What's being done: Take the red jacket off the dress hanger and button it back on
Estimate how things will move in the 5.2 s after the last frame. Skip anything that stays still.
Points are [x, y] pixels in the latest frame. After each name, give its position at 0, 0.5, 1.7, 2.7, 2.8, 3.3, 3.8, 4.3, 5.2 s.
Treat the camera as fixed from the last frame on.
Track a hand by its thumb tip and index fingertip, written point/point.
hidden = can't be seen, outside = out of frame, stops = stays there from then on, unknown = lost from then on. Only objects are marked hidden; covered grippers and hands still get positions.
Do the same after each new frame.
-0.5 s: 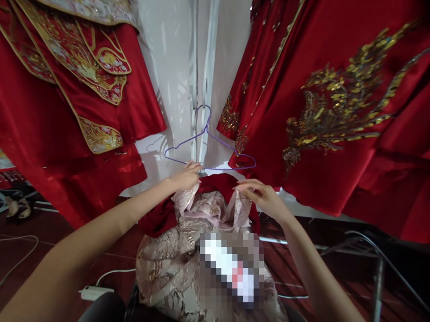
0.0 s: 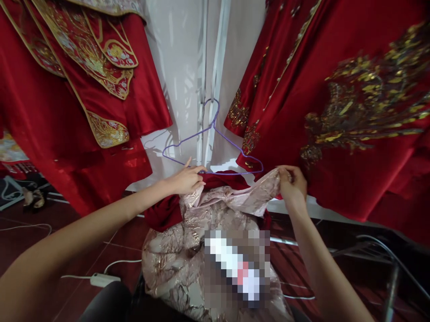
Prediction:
red jacket with floral clasps: [165, 214] [165, 214] [165, 214] [165, 214] [165, 214] [162, 207] [155, 185] [188, 184] [192, 173]
champagne brocade dress: [208, 234] [209, 235] [210, 230] [211, 228] [211, 227] [211, 229] [210, 228] [210, 237] [204, 256]
purple wire hanger: [213, 141] [213, 141] [216, 139] [218, 139] [217, 139] [216, 140] [215, 140] [212, 141] [214, 129]
left hand: [205, 184]/[200, 187] [205, 186]/[200, 190] [174, 158]/[176, 164] [167, 156]/[171, 160] [170, 152]/[173, 156] [169, 182]/[167, 181] [160, 148]/[160, 149] [199, 148]/[194, 146] [189, 153]/[185, 151]
right hand: [282, 171]/[278, 169] [281, 166]/[277, 167] [254, 141]/[256, 146] [255, 141]/[257, 145] [254, 142]/[257, 146] [252, 144]/[253, 149] [252, 141]/[255, 150] [245, 145]/[248, 155] unknown

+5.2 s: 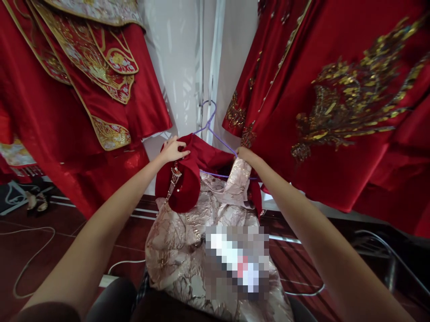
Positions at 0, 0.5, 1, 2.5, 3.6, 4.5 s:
red jacket with floral clasps: [191, 170] [201, 157] [205, 171] [209, 181] [209, 169] [209, 174]
left hand: [189, 153]/[185, 151] [188, 153]/[187, 150] [193, 157]/[190, 156] [209, 173]/[208, 172] [212, 185]/[215, 174] [214, 199]/[214, 193]

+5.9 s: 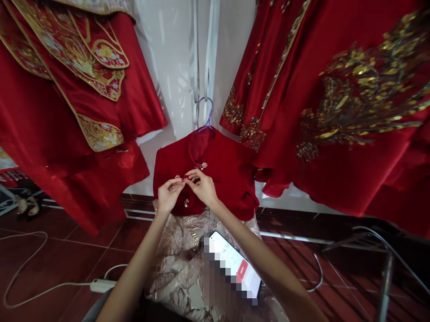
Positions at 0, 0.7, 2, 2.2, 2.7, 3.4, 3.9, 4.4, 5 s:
red jacket with floral clasps: [208, 174] [206, 173] [202, 181] stops
left hand: [185, 185]/[182, 181] [176, 189]/[172, 183] [186, 207]/[187, 204] [193, 208]/[193, 204] [193, 209]/[194, 205] [190, 208]/[191, 203] [188, 210]/[190, 207] [192, 210]/[194, 207] [192, 210]/[196, 208]
right hand: [187, 181]/[187, 176] [193, 185]/[192, 182] [206, 210]/[211, 205] [201, 203]/[204, 199] [198, 204]/[194, 201] [201, 210]/[201, 196] [217, 237]/[214, 226] [202, 222]/[199, 204] [197, 226]/[196, 206]

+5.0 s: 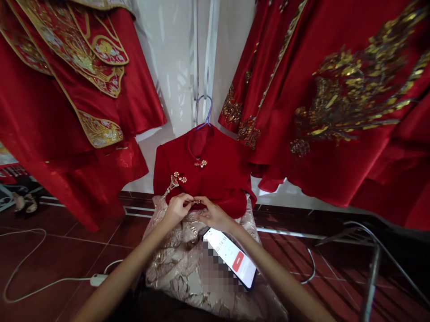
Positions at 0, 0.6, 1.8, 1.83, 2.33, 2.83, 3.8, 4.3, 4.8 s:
red jacket with floral clasps: [203, 174] [203, 174] [202, 173] [202, 174] [205, 174] [206, 176] [207, 146] [208, 148] [154, 212]
champagne brocade dress: [200, 253] [200, 253] [200, 253] [200, 253] [200, 253] [200, 253] [200, 253] [200, 253] [208, 219]
left hand: [191, 204]/[195, 202] [193, 203]/[193, 201] [184, 179]/[185, 179] [185, 179]/[185, 180] [203, 169]/[203, 164] [206, 166]/[205, 165] [169, 158]/[169, 136] unknown
right hand: [196, 218]/[195, 199] [197, 216]/[196, 197] [202, 204]/[202, 188] [202, 205]/[202, 188] [211, 205]/[210, 193] [222, 201]/[217, 187] [224, 155]/[237, 147] [241, 144]/[252, 144] [261, 141]/[257, 143]

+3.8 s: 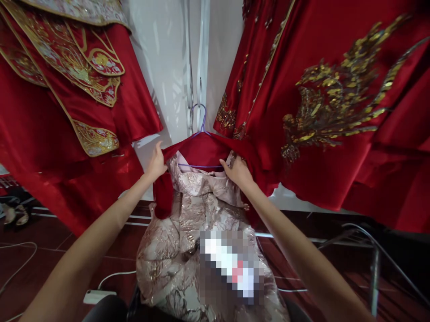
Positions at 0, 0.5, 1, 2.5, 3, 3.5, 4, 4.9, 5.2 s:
red jacket with floral clasps: [202, 152] [201, 155] [146, 223] stops
right hand: [218, 161]/[231, 153] [234, 150]/[245, 150] [253, 146]/[249, 149] [260, 163]/[256, 161] [260, 161]/[258, 162] [265, 161]/[261, 162] [264, 160]/[264, 162] [264, 159]/[264, 161] [259, 149]/[257, 147]

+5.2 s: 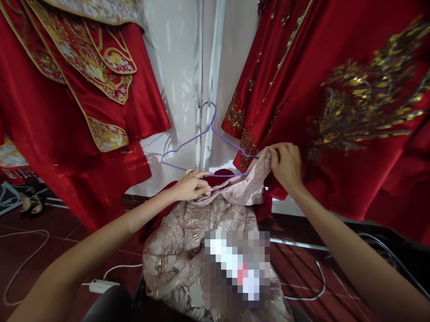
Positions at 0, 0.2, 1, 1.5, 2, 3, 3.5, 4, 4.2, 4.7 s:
red jacket with floral clasps: [156, 222] [156, 222] [156, 222] [156, 222] [156, 222] [167, 182] [176, 174] [196, 160] [199, 159] [208, 163]
left hand: [210, 189]/[209, 194] [220, 190]/[220, 193] [166, 162]/[166, 168] [164, 164]/[162, 170] [176, 150]/[177, 154] [187, 131]/[185, 136] [187, 149]/[185, 150] [185, 153]/[181, 157] [187, 156]/[184, 158] [186, 157]/[183, 157]
right hand: [271, 151]/[268, 149] [253, 143]/[250, 144] [250, 142]/[249, 147] [253, 140]/[251, 146] [247, 146]/[246, 151] [247, 148]/[246, 154] [236, 136]/[243, 141] unknown

